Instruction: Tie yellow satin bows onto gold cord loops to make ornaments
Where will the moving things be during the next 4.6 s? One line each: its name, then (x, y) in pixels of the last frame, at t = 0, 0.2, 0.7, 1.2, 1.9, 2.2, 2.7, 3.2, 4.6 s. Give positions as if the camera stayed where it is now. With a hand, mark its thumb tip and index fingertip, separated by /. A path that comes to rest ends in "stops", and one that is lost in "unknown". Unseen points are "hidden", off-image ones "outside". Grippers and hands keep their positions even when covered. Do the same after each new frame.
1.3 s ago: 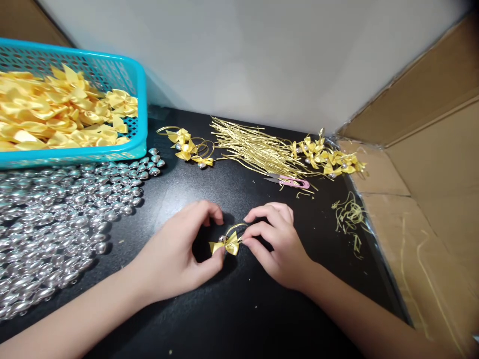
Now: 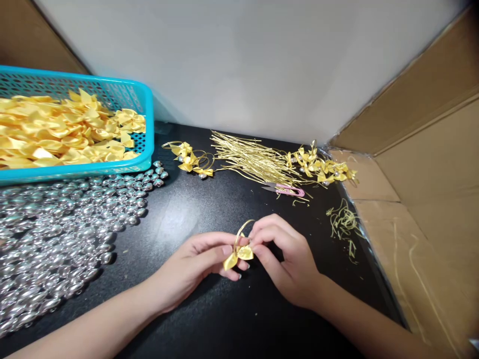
left hand: (236, 250)/(247, 246) (242, 265)/(248, 247) (235, 242)/(243, 241) (238, 248)/(244, 241) (238, 253)/(242, 242) (239, 254)/(247, 244) (242, 256)/(253, 250) (240, 256)/(251, 251) (238, 254)/(250, 251)
right hand: (257, 245)/(251, 255) (256, 246)/(250, 256) (258, 248)/(250, 255) (261, 261)/(250, 249) (248, 250)/(248, 255) (247, 253)/(245, 252) (251, 256)/(250, 256) (248, 253)/(248, 257) (248, 252)/(250, 256)

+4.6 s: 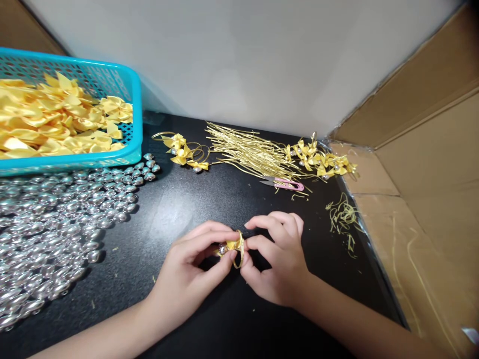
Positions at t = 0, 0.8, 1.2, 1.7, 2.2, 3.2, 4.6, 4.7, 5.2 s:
yellow satin bow with gold loop and silver bead: (234, 247) (233, 245) (238, 253) (237, 255) (238, 257) (234, 263) (233, 257) stops
left hand: (235, 251)/(247, 248) (233, 249)/(244, 242) (232, 253)/(241, 255) (232, 256)/(242, 259) (233, 257)/(242, 262) (231, 256)/(237, 263) (231, 253)/(235, 259) (231, 252)/(236, 258) (226, 247)/(231, 255)

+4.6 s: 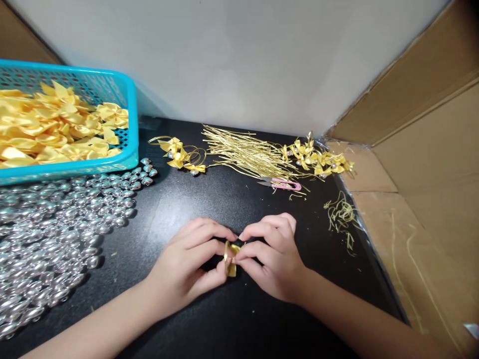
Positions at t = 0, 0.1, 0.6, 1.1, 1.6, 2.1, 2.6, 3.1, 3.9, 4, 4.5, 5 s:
left hand: (229, 255)/(233, 261) (229, 254)/(234, 260) (224, 249)/(228, 257) (230, 252)/(243, 252) (228, 251)/(233, 262) (227, 246)/(228, 259) (231, 249)/(232, 263) (230, 246)/(235, 259) (234, 254)/(236, 264) (232, 250)/(238, 257) (231, 249)/(242, 254) (233, 249)/(242, 256)
right hand: (235, 250)/(239, 256) (235, 250)/(239, 257) (234, 249)/(240, 254) (237, 244)/(243, 252) (235, 248)/(239, 254) (239, 245)/(236, 243) (243, 240)/(240, 251) (244, 239)/(240, 247) (247, 238)/(244, 245) (246, 240)/(245, 248) (240, 247)/(237, 256) (242, 248)/(239, 253)

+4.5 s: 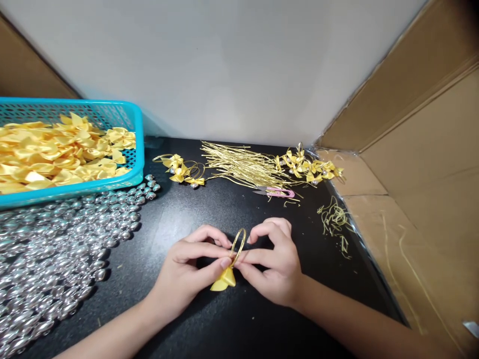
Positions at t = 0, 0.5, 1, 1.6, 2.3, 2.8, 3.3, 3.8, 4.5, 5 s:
yellow satin bow with gold loop and silver bead: (228, 269) (232, 267) (233, 260) stops
left hand: (230, 256)/(240, 260) (231, 256)/(240, 261) (229, 260)/(238, 261) (231, 257)/(236, 266) (229, 252)/(231, 257) stops

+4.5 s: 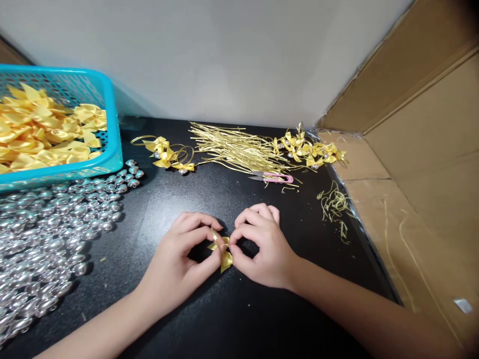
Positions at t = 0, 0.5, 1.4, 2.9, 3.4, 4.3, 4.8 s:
left hand: (221, 243)/(221, 250) (220, 242)/(222, 249) (217, 250)/(220, 248) (214, 248)/(218, 252) (215, 253)/(214, 257) (215, 248)/(219, 250) (218, 245)/(222, 246)

